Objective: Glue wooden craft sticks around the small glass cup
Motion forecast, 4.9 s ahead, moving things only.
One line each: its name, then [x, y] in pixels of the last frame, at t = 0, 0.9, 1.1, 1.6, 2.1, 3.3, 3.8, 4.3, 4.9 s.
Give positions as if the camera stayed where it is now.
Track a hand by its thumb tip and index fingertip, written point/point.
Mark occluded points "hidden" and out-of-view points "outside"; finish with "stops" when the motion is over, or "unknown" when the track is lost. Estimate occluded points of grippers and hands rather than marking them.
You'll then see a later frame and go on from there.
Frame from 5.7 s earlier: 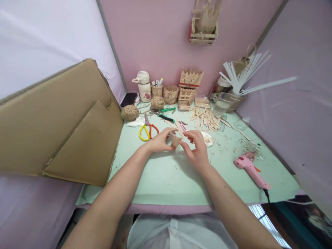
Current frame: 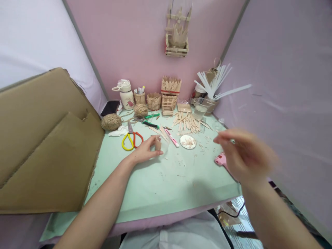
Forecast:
wooden craft stick: hidden hidden hidden hidden [210, 133] [180, 159] [179, 159] [179, 159] [170, 163]
left hand: [162, 153]/[161, 137] [163, 150]/[158, 131] [163, 151]/[159, 132] [162, 151]/[158, 131] [159, 147]/[152, 126] [175, 156]/[173, 155] [174, 157]/[174, 156] [174, 158]/[174, 156] [163, 165]/[163, 164]
right hand: [223, 145]/[216, 141] [193, 125]/[194, 123] [193, 127]/[195, 125] [193, 126]/[196, 125] [217, 135]/[216, 139] unknown

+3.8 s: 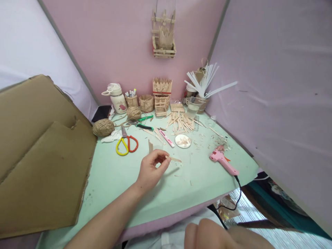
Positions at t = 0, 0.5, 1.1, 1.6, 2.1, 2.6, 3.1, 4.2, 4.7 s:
pink hot glue gun: [222, 160] [222, 160] [220, 158] [219, 162] [190, 175] [187, 176] [188, 175] [189, 172] [190, 170]
wooden craft stick: [174, 159] [174, 159] [165, 164] [160, 170] [162, 167] stops
left hand: [169, 158]/[169, 157] [169, 159]/[169, 157] [158, 167]/[159, 166] [154, 173]/[155, 172] stops

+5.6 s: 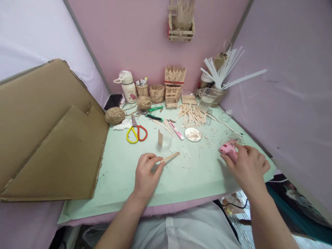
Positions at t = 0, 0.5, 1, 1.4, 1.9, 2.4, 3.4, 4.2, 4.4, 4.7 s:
wooden craft stick: [171, 157] [161, 155] [169, 142] [167, 146] [164, 146] [164, 145] [163, 143] [166, 143] [168, 142] hidden
left hand: [162, 161]/[163, 159] [162, 159]/[166, 159] [160, 146]/[164, 125] [163, 148]/[168, 128] [162, 151]/[167, 131] [162, 151]/[167, 132] [163, 149]/[167, 137] [163, 150]/[167, 132] [165, 151]/[165, 127] [166, 149]/[167, 130]
right hand: [221, 152]/[227, 146] [166, 158]/[161, 156] [175, 136]/[171, 137] [173, 140]/[171, 143] [171, 141]/[169, 144] [169, 141]/[168, 144] [167, 140]/[165, 140] [166, 144]/[168, 133] [166, 145]/[168, 131] [166, 145]/[170, 129]

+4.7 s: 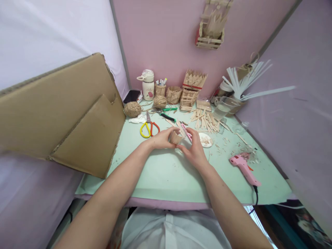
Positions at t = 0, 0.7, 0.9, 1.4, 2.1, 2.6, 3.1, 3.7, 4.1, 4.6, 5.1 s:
left hand: [177, 147]/[181, 130] [178, 146]/[180, 132] [178, 146]/[180, 132] [178, 147]/[181, 132] [178, 147]/[181, 133] [179, 147]/[181, 133] [178, 147]/[181, 133] [183, 145]/[183, 130] [183, 149]/[183, 133] [181, 149]/[184, 131] [178, 149]/[182, 130]
right hand: [178, 144]/[185, 129] [182, 140]/[180, 138] [183, 139]/[180, 139] [185, 136]/[182, 139] [186, 136]/[183, 140] [186, 136]/[183, 139] [184, 136]/[183, 138] [183, 139]/[183, 132] [181, 140]/[183, 134] [182, 139]/[184, 134] [179, 142]/[186, 132]

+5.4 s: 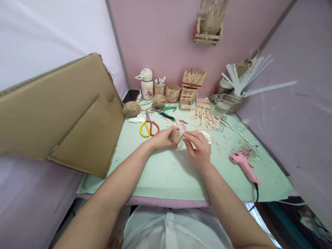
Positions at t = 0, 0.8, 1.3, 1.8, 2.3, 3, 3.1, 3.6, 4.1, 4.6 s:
left hand: [177, 148]/[181, 130] [177, 149]/[180, 128] [172, 144]/[175, 133] [170, 140]/[171, 135] [167, 132]/[170, 132] [166, 124]/[162, 130] stops
right hand: [186, 139]/[181, 135] [184, 140]/[185, 128] [188, 142]/[185, 129] [189, 142]/[185, 132] [191, 139]/[189, 129] [204, 114]/[206, 113] [201, 115]/[203, 113] unknown

